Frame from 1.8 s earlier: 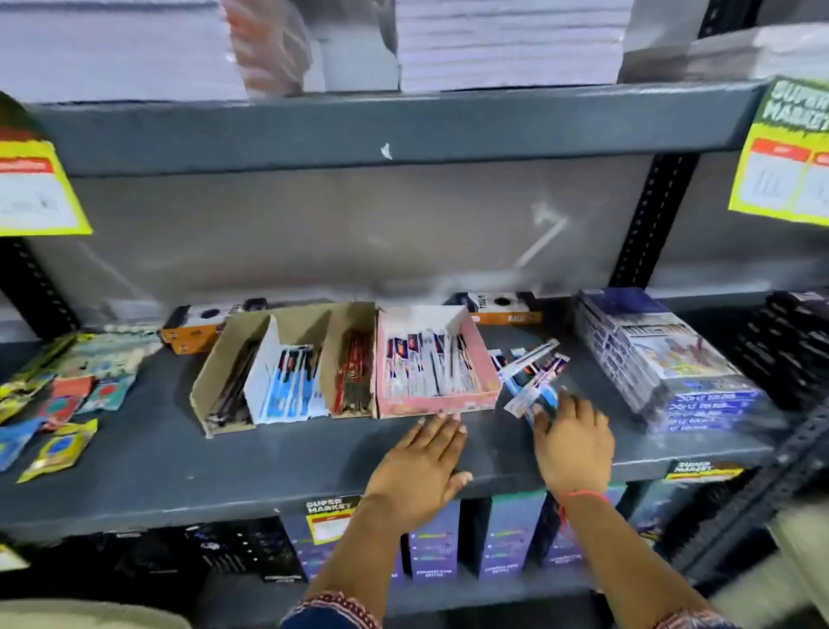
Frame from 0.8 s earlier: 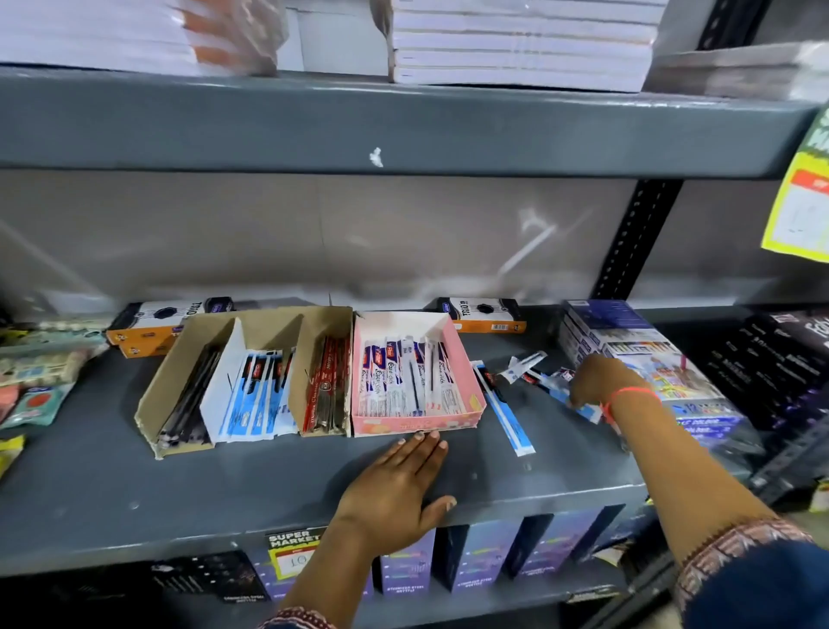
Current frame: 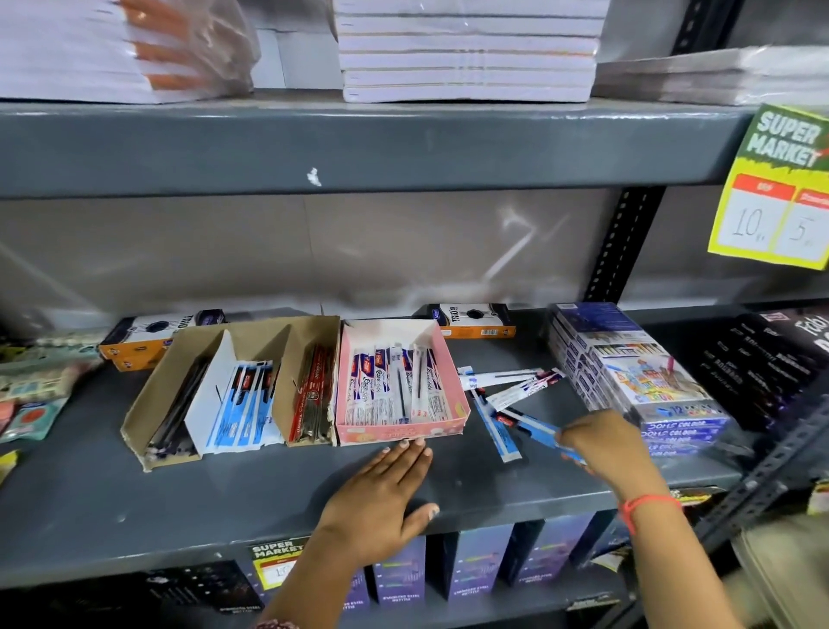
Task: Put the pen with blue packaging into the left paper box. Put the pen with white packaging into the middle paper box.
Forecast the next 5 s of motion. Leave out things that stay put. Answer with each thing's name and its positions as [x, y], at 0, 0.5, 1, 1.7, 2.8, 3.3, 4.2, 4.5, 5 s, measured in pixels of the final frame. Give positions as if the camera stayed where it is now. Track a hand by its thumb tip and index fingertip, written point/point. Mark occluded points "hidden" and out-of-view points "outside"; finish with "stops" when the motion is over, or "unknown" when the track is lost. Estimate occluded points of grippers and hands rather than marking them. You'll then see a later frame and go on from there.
pen in blue packaging: [541, 434] [468, 371] [441, 366] [250, 425] [232, 394] hidden hidden hidden hidden
pen in white packaging: [499, 379] [499, 379] [499, 379] [499, 379] [499, 379] [499, 379] [498, 371] [506, 343] [447, 401]
left hand: [435, 506]/[430, 442] [438, 506]/[426, 476] [434, 500]/[427, 441] [299, 518]/[293, 492] [230, 515]/[232, 460] [259, 494]/[232, 448] [330, 472]/[287, 433] stops
right hand: [567, 447]/[569, 462] [491, 414]/[496, 406] [449, 412]/[457, 408] [255, 478]/[256, 458] [238, 422]/[222, 433] [474, 392]/[483, 384] [481, 362]/[489, 357] [495, 367]/[490, 352] [436, 394]/[427, 397]

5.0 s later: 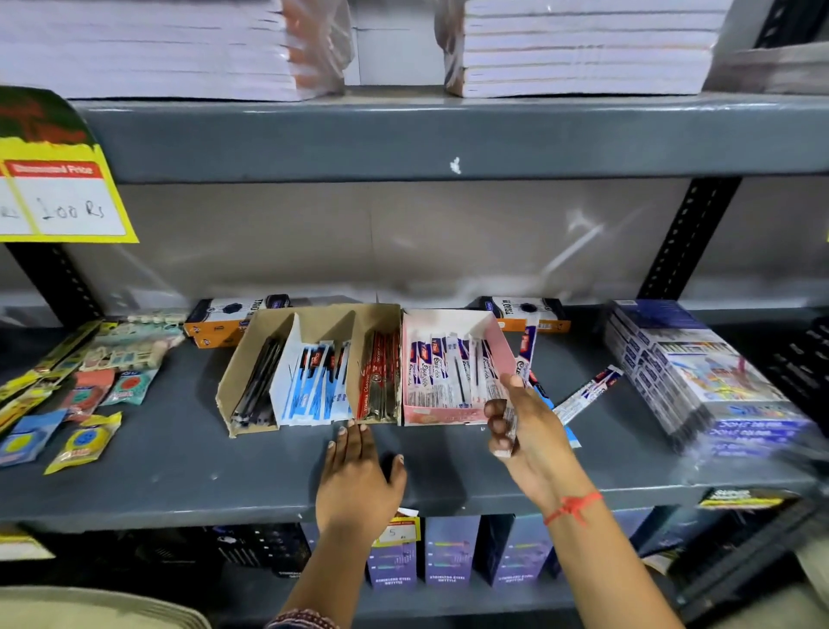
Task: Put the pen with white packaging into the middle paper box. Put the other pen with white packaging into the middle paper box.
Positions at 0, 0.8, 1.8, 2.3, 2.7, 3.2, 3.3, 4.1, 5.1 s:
pen in white packaging: [517, 386] [476, 398] [453, 367] hidden hidden hidden hidden hidden hidden
pen in white packaging: [587, 396] [587, 396] [587, 396] [587, 396] [586, 396] [585, 396] [585, 396] [498, 354] [467, 355]
right hand: [506, 379]/[498, 382] [469, 401]/[477, 397] [443, 381]/[442, 374] [476, 354]/[468, 355] [570, 400]/[602, 392] [586, 394]/[597, 392] [586, 394]/[599, 392] [489, 368]/[499, 373] [469, 362]/[466, 355]

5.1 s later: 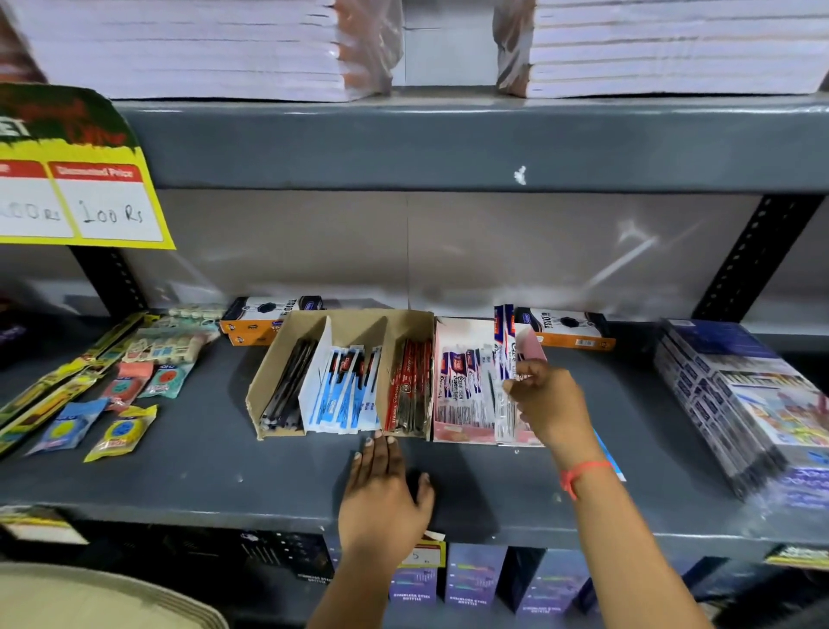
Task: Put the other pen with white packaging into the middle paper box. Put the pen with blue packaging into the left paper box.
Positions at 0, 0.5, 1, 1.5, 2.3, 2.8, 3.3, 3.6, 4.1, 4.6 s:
pen in white packaging: [505, 374] [481, 381] hidden hidden hidden hidden hidden hidden hidden hidden
pen in blue packaging: [606, 451] [606, 451] [606, 451] [599, 448] [496, 422] [444, 420] [335, 423] [306, 409] [315, 388] [310, 383]
left hand: [423, 467]/[385, 424] [422, 467]/[386, 423] [421, 465]/[387, 425] [420, 467]/[386, 427] [421, 467]/[386, 427] [418, 472]/[387, 427] [336, 469]/[303, 434] [290, 463]/[259, 432] [284, 463]/[258, 432] [283, 466]/[262, 435]
right hand: [507, 380]/[503, 373] [471, 394]/[471, 387] [594, 385]/[587, 376] [596, 450]/[603, 442] [484, 436]/[498, 431] [443, 435]/[456, 435] [362, 434]/[366, 427] [348, 418]/[328, 414] [350, 392]/[350, 384] [352, 397]/[352, 385]

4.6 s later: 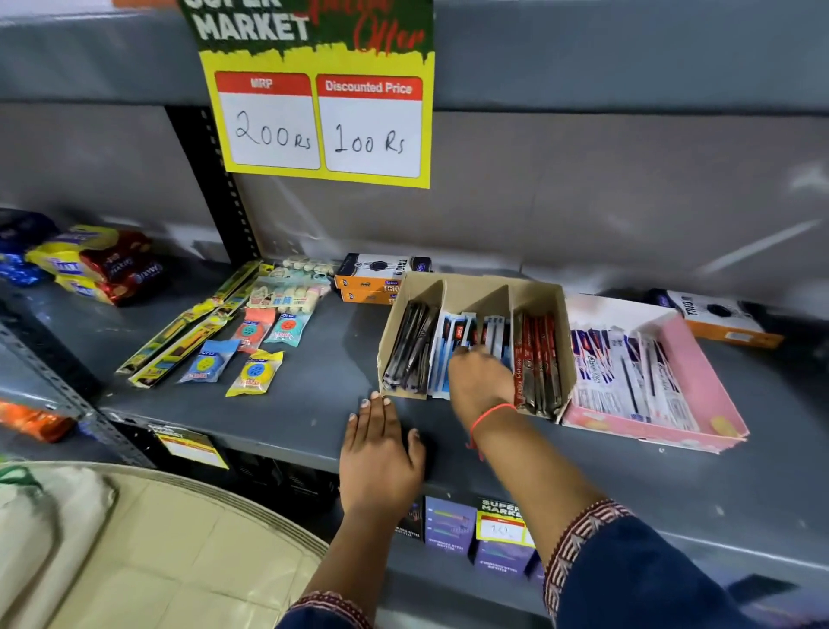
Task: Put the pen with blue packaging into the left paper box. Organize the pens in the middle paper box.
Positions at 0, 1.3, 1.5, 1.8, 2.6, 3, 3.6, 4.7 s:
pen in blue packaging: [456, 350] [472, 345] [475, 349] hidden hidden hidden hidden hidden
bunch of white packaged pens: [628, 377] [628, 377] [628, 377] [628, 377] [611, 373] stops
left hand: [411, 428]/[382, 393] [411, 432]/[382, 399] [411, 433]/[382, 395] [414, 435]/[381, 402] [526, 433]/[482, 395] stops
right hand: [476, 367]/[471, 354] [485, 375]/[486, 356] [481, 383]/[482, 374] [490, 377]/[477, 366] [641, 388]/[664, 389] [664, 387]/[661, 383] [685, 388]/[674, 383] [669, 385]/[659, 376]

